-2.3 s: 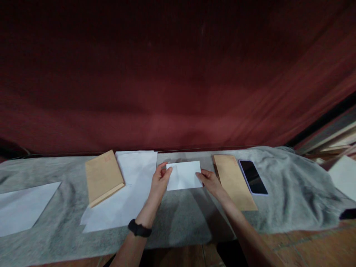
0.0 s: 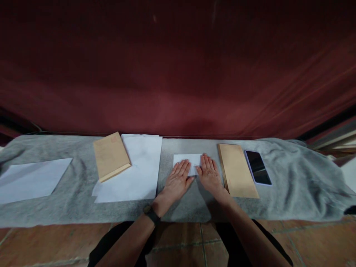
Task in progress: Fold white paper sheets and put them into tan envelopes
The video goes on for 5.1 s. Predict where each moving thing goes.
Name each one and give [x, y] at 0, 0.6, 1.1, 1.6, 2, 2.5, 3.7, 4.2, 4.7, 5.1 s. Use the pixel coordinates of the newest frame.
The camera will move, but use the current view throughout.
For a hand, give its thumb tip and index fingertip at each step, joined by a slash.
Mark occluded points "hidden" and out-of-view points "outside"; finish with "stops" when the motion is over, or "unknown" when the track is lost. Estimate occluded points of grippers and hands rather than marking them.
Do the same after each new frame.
left hand: [192, 177]/[191, 164] [193, 192]/[196, 178] [187, 169]/[184, 158] [186, 166]/[182, 156] [195, 169]/[197, 162] [197, 163]/[200, 158] [183, 179]/[180, 168] [185, 182]/[183, 170] [185, 170]/[180, 159] [182, 170]/[180, 159]
right hand: [198, 168]/[202, 157] [198, 166]/[200, 155] [189, 175]/[188, 163] [190, 186]/[190, 171] [189, 188]/[190, 174] [192, 183]/[187, 177] [193, 169]/[196, 159] [193, 170]/[196, 160] [194, 170]/[198, 160] [188, 170]/[191, 160]

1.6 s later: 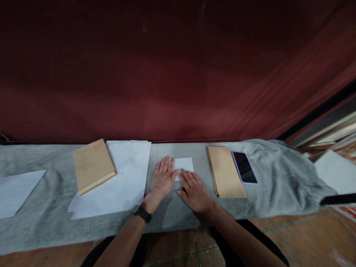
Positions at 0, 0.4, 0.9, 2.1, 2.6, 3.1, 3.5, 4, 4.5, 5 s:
left hand: [176, 171]/[172, 161] [185, 173]/[187, 165] [187, 167]/[190, 161] [172, 185]/[169, 173] [175, 187]/[173, 175] [175, 175]/[170, 164] [171, 175]/[169, 164] [174, 175]/[169, 164] [175, 176]/[173, 165] [191, 172]/[191, 163]
right hand: [179, 192]/[179, 176] [179, 194]/[179, 179] [182, 188]/[177, 183] [183, 174]/[186, 163] [183, 174]/[186, 164] [184, 175]/[188, 164] [178, 175]/[180, 165] [186, 177]/[192, 166] [185, 193]/[187, 179] [184, 194]/[185, 180]

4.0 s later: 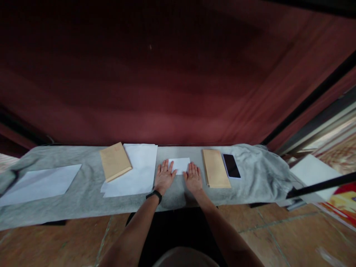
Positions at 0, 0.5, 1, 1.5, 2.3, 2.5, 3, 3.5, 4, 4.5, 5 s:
folded white paper: [179, 166] [180, 166] [179, 165] [179, 164] [180, 166] [181, 166] [181, 175] [179, 175] [179, 177] [180, 179] [179, 182]
left hand: [175, 171]/[172, 163] [176, 171]/[175, 163] [189, 169]/[190, 162] [189, 172]/[191, 165] [174, 163]/[177, 156] [173, 164]/[176, 161] [173, 177]/[177, 177] [176, 182]/[178, 173] [171, 183]/[168, 173] [170, 183]/[168, 175] [180, 189]/[180, 180]
right hand: [185, 172]/[190, 164] [184, 184]/[185, 174] [183, 184]/[184, 175] [189, 185]/[186, 177] [191, 186]/[186, 183] [191, 185]/[186, 183] [198, 182]/[195, 176] [181, 181]/[180, 173] [188, 173]/[188, 167] [183, 170]/[185, 168] [190, 172]/[186, 169]

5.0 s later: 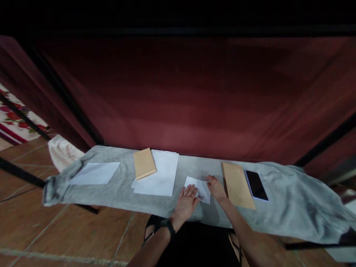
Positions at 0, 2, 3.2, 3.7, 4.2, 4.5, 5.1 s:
tan envelope: [145, 163] [170, 191] [184, 195] [186, 196] [188, 198] [188, 199] [193, 199]
left hand: [198, 198]/[198, 190] [176, 203]/[176, 200] [140, 171]/[136, 169] [190, 219]/[194, 185] [194, 213]/[199, 187] [198, 212]/[203, 189] [197, 217]/[199, 186]
right hand: [209, 182]/[205, 179] [191, 198]/[188, 194] [198, 203]/[197, 203] [203, 196]/[202, 192] [211, 199]/[210, 189] [211, 198]/[213, 188] [214, 202]/[210, 198]

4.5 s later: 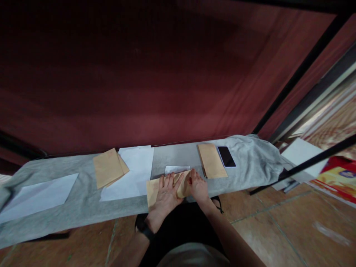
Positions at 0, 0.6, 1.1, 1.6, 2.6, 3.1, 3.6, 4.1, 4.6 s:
tan envelope: [170, 188] [174, 187] [175, 189] [176, 187] [176, 186] [178, 189] [182, 191] [160, 188] [150, 194]
left hand: [181, 197]/[182, 176] [180, 201]/[177, 173] [183, 210]/[181, 176] [184, 202]/[184, 174] [184, 201]/[184, 175] [180, 205]/[185, 179] [176, 206]/[180, 180] [161, 199]/[157, 179] [151, 204]/[145, 185]
right hand: [191, 180]/[192, 171] [193, 184]/[189, 181] [190, 188]/[188, 186] [197, 183]/[195, 178] [193, 181]/[193, 181] [191, 182]/[187, 187] [196, 180]/[191, 185] [193, 171]/[192, 174] [186, 177]/[187, 174]

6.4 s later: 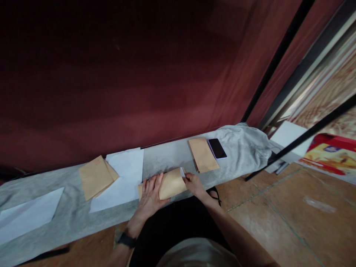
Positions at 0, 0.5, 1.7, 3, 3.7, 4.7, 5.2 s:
tan envelope: [165, 186] [165, 185] [166, 167] [163, 170] stops
left hand: [167, 196]/[162, 174] [167, 196]/[164, 173] [175, 183]/[172, 182] [173, 163]/[170, 155] [176, 192]/[176, 180] [174, 192]/[176, 182] [170, 176]/[172, 170]
right hand: [183, 179]/[181, 183] [185, 178]/[184, 178] [181, 175]/[180, 174] [179, 184]/[173, 181] [174, 174]/[169, 170] [174, 177]/[170, 169] [178, 192]/[173, 184]

